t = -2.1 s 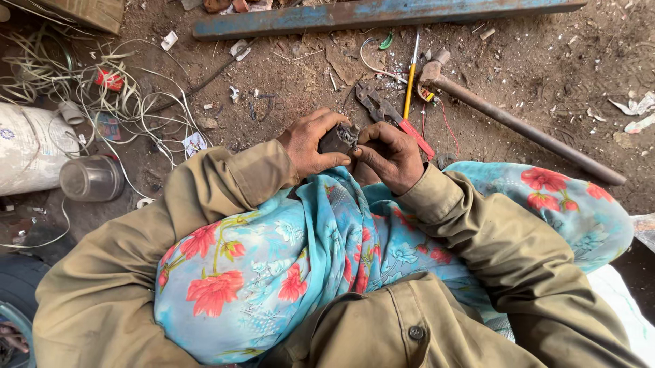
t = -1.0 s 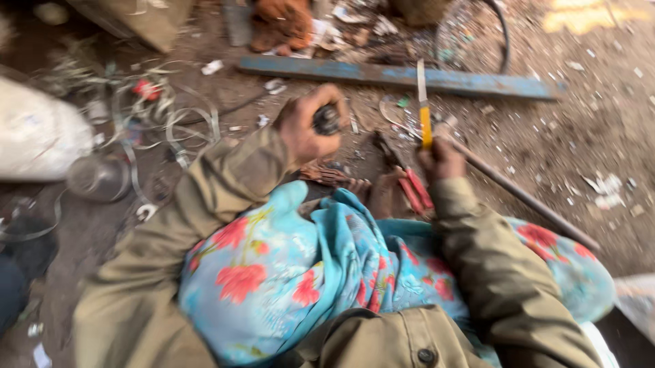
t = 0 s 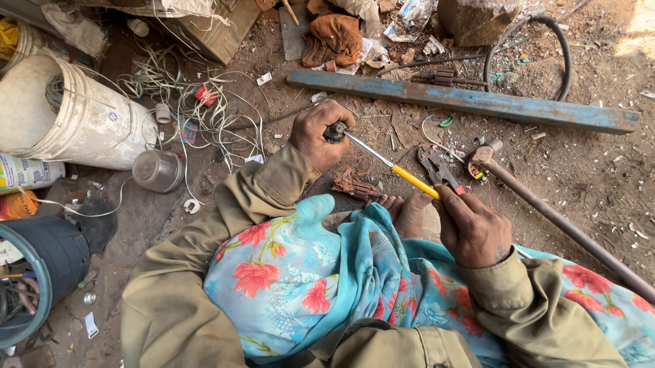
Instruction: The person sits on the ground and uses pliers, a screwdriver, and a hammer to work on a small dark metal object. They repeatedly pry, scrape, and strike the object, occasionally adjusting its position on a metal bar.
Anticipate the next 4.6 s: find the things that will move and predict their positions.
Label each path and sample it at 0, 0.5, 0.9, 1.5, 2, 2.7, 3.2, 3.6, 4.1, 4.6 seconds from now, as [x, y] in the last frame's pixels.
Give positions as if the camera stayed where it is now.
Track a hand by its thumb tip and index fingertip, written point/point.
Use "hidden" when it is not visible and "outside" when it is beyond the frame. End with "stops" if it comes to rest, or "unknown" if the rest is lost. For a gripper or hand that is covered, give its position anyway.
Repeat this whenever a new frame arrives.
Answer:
small dark metal motor armature: [335, 132] [337, 132] [336, 133] [341, 137] [339, 138] [336, 151] [322, 136] [324, 145] [330, 163] [332, 168]
yellow-handled screwdriver: [428, 190] [430, 190] [424, 194] [435, 185] [443, 192] [423, 186] [414, 194] [411, 197] [416, 203] [420, 201]
left hand: [343, 133]/[348, 122] [352, 140]/[348, 110] [346, 134]/[342, 99] [355, 154]/[345, 108] [363, 161]/[342, 107] [320, 111]/[355, 108] [312, 92]/[325, 101] [323, 99]/[333, 115] [347, 127]/[349, 149] [353, 135]/[354, 154]
right hand: [435, 204]/[438, 186] [438, 204]/[439, 186] [429, 208]/[432, 189] [443, 201]/[444, 185] [439, 197]/[438, 182] [431, 201]/[430, 186] [422, 206]/[419, 195] [422, 208]/[421, 203] [427, 214]/[422, 202] [429, 212]/[425, 202]

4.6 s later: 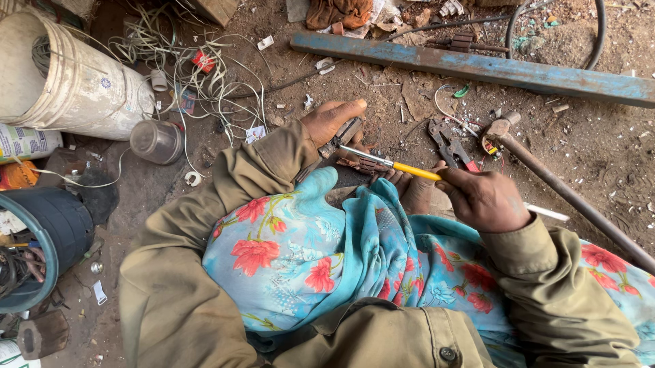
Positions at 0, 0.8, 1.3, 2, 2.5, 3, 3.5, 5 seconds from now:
small dark metal motor armature: [339, 139] [333, 116] [333, 109] [323, 103] [321, 96] [323, 107] [332, 125] [411, 140]
yellow-handled screwdriver: [432, 176] [490, 148] [425, 169] [391, 191] [403, 175] [443, 165] [446, 170] [512, 103]
left hand: [362, 104]/[363, 124] [337, 71]/[345, 89] [322, 84]/[330, 72] [318, 67]/[320, 61] [325, 68]/[319, 46] [295, 71]/[335, 60] [320, 109]/[357, 92] [395, 151]/[410, 124]
right hand: [440, 187]/[435, 176] [482, 168]/[479, 164] [431, 183]/[430, 172] [403, 199]/[399, 217] [404, 186]/[409, 190] [439, 174]/[445, 161] [453, 187]/[451, 165] [524, 115]/[515, 127]

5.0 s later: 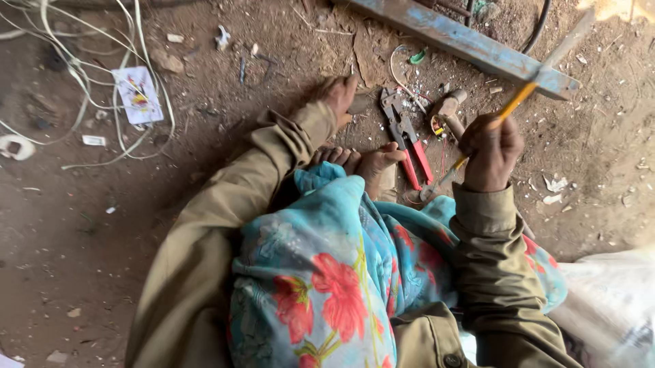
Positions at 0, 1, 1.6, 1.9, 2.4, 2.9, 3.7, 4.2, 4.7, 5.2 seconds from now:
small dark metal motor armature: [353, 103] [351, 113] [348, 106] [347, 98] [351, 80] [368, 67] outside outside outside outside
yellow-handled screwdriver: [501, 114] [531, 163] [420, 202] [420, 202] [420, 202] [420, 202] hidden hidden hidden hidden
long-handled claw hammer: [491, 179] [491, 179] [479, 166] [478, 163] [472, 118] [576, 79] [542, 72] [563, 22] outside outside
left hand: [335, 115]/[353, 83] [325, 130]/[339, 102] [325, 116]/[336, 95] [334, 105]/[337, 88] [338, 94]/[349, 73] [354, 77]/[361, 48] outside outside outside outside
right hand: [494, 118]/[479, 126] [554, 128]/[536, 133] [456, 159]/[481, 146] [455, 154]/[470, 154] [464, 123]/[469, 136] [559, 118]/[550, 110] [529, 122]/[521, 129] [554, 2]/[549, 15] outside outside

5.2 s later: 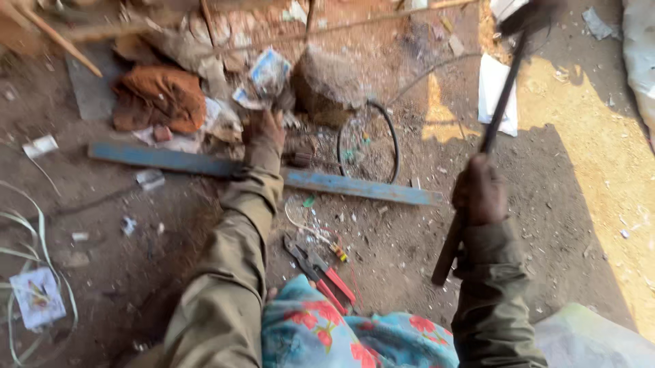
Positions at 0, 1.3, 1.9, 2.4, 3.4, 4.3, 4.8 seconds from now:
small dark metal motor armature: [283, 102] [309, 88] [323, 87] stops
long-handled claw hammer: [488, 141] [476, 155] [384, 144] [474, 111] [408, 146] [539, 93] [463, 105]
left hand: [279, 102]/[269, 103] [314, 93]/[293, 87] [317, 93]/[307, 98] [315, 100]/[306, 97] [319, 98]/[306, 72] [284, 107]/[312, 97] [292, 109]/[311, 85]
right hand: [469, 158]/[464, 172] [468, 191]/[454, 203] [386, 153]/[385, 166] [447, 121]/[443, 118] [411, 150]/[410, 171] [485, 116]/[456, 125] [457, 126]/[440, 148]

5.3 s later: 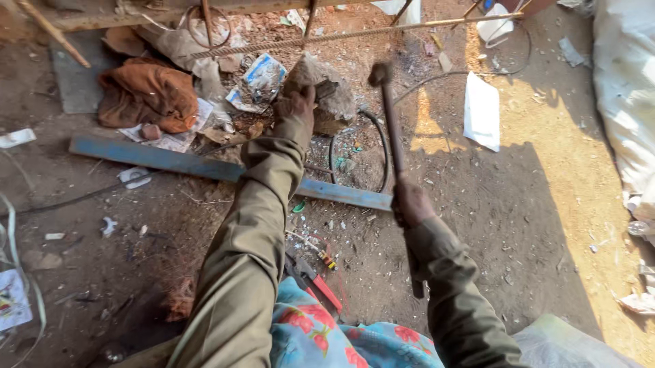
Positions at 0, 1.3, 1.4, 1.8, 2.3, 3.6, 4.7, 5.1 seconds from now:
small dark metal motor armature: [322, 90] [312, 93] [313, 94] [312, 96] [311, 97] [217, 235] outside outside
yellow-handled screwdriver: hidden hidden hidden hidden hidden [304, 354] [304, 354] [324, 354]
long-handled claw hammer: [399, 169] [552, 138] [532, 127] [389, 170] [368, 166] [397, 268] stops
left hand: [292, 128]/[308, 89] [274, 128]/[297, 89] [276, 126]/[296, 86] [279, 113]/[295, 80] [276, 121]/[296, 88] [202, 202]/[214, 217] outside outside
right hand: [407, 168]/[395, 194] [532, 170]/[492, 152] [493, 149]/[468, 133] [391, 168]/[385, 183] [371, 165]/[373, 171] [332, 257]/[341, 242] [250, 334]/[252, 324] [316, 324]/[315, 320]

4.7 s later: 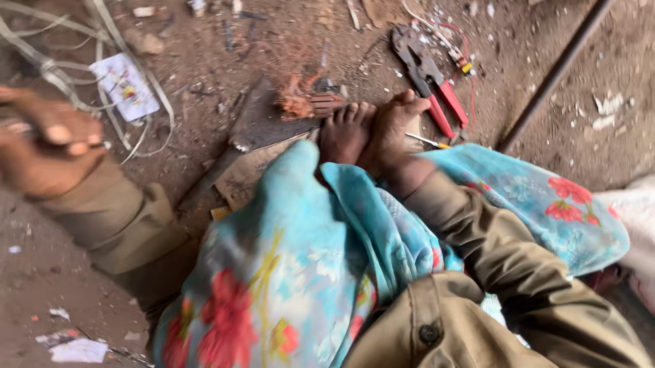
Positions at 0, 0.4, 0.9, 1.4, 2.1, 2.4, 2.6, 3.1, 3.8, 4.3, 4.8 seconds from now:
small dark metal motor armature: [23, 125] [88, 86] [335, 22] [369, 23] [366, 64] [366, 66] [363, 61] [357, 58] [357, 58] [356, 64] [355, 70]
yellow-handled screwdriver: [442, 146] [485, 139] [575, 124] [569, 120] [519, 245] [532, 255] [519, 251] [529, 227] [499, 234] [559, 263] [504, 226]
left hand: [2, 130]/[35, 126] [143, 100]/[118, 66] [342, 33]/outside [368, 41]/outside [361, 69]/[384, 21] [360, 79]/[375, 31] [358, 83]/[368, 28] [356, 76]/[367, 18] [361, 69]/[375, 24] [360, 74]/[366, 29] [351, 77]/[362, 36]
right hand: [372, 129]/[371, 121] [428, 133]/[425, 130] [594, 57]/[600, 37] [505, 92]/[495, 76] [480, 168]/[483, 146] [487, 174]/[489, 156] [478, 177]/[476, 153] [480, 165]/[483, 142] [458, 161]/[443, 137] [515, 178]/[509, 151] [472, 160]/[457, 140]

